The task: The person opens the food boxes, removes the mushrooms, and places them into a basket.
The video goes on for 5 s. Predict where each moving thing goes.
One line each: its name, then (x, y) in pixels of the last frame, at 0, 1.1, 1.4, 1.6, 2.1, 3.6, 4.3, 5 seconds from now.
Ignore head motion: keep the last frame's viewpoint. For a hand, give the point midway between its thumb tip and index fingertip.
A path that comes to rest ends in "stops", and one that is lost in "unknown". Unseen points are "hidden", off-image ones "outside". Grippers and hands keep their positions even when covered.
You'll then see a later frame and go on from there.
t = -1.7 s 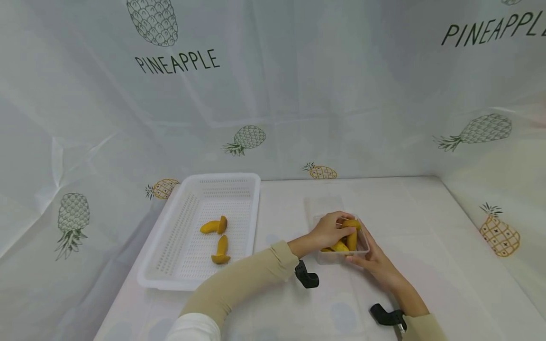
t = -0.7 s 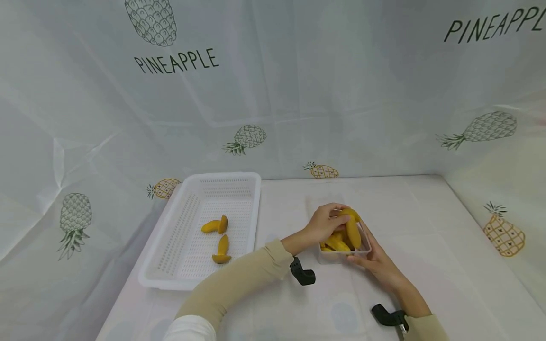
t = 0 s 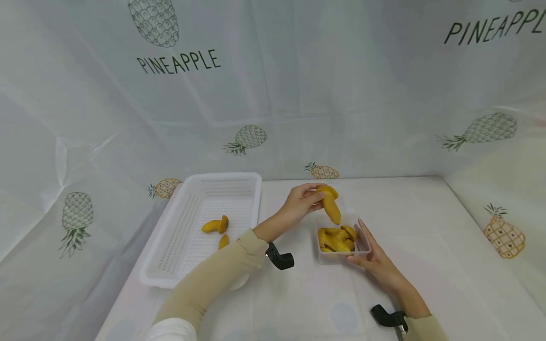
yellow mushroom: (330, 203) (242, 188) (231, 193) (228, 196) (224, 204) (246, 210) stops
left hand: (328, 191) (234, 178) (224, 183) (221, 186) (221, 192) (269, 189) (316, 206) (338, 225)

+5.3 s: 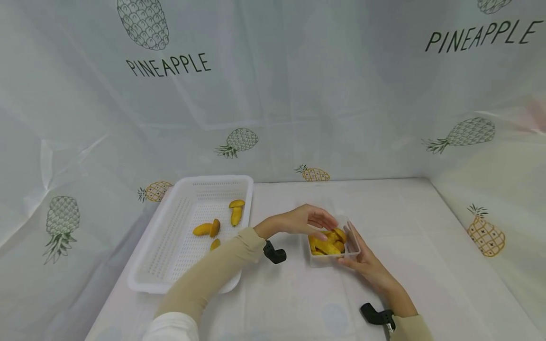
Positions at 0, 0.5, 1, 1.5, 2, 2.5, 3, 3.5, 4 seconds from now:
yellow mushroom: (323, 246) (323, 246) (327, 246) (327, 246) (326, 245) (329, 239) (324, 226) (311, 210) (285, 198)
left hand: (334, 235) (339, 248) (338, 253) (336, 256) (338, 254) (340, 244) (337, 228) (323, 207) (295, 191)

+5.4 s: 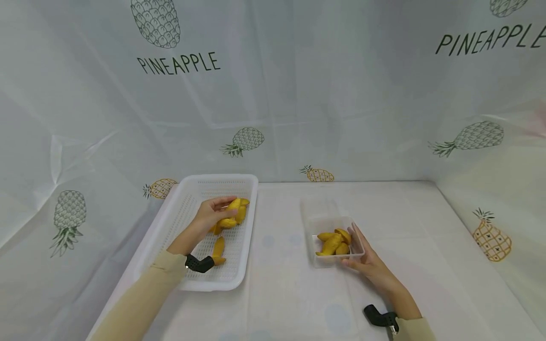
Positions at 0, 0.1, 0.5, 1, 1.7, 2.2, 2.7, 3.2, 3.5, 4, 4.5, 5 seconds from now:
yellow mushroom: (231, 212) (231, 214) (231, 218) (240, 228) stops
left hand: (236, 206) (235, 208) (235, 213) (230, 206) (251, 193) (281, 198) (319, 213) (337, 227) (342, 230) (347, 237) (347, 244) (345, 248)

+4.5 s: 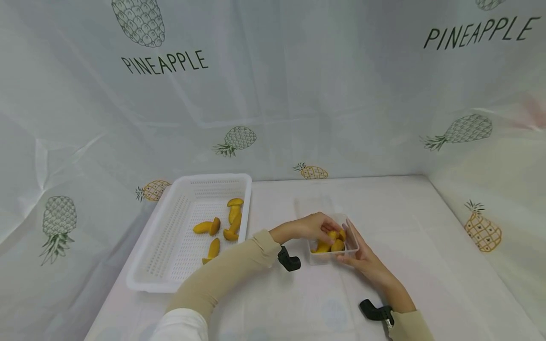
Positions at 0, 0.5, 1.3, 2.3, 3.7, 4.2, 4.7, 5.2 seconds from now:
yellow mushroom: (324, 245) (324, 244) (326, 242) (323, 222) (246, 193) (221, 194) (215, 200) (215, 201)
left hand: (341, 240) (339, 245) (344, 242) (332, 212) (243, 180) (217, 183) (210, 190) (210, 192)

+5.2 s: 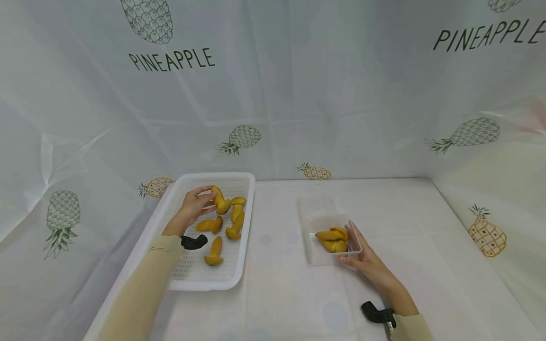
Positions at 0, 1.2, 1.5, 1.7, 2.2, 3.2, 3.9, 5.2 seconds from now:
left hand: (213, 190) (230, 180) (245, 178) (260, 180) (303, 197) (339, 231) (343, 235) (342, 239)

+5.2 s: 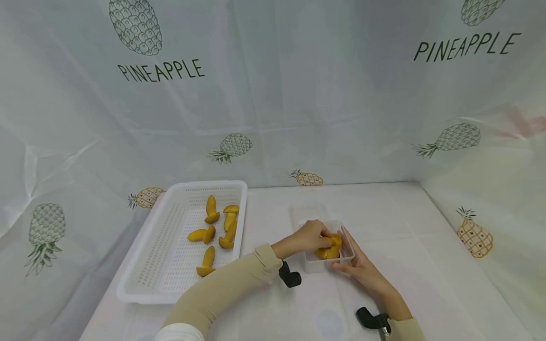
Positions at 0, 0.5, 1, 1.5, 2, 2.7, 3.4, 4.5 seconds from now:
yellow mushroom: (331, 241) (331, 237) (332, 231) (319, 220) (290, 209) (240, 204) (215, 221) (216, 272)
left hand: (335, 244) (336, 238) (332, 229) (318, 217) (287, 205) (235, 200) (208, 219) (209, 236)

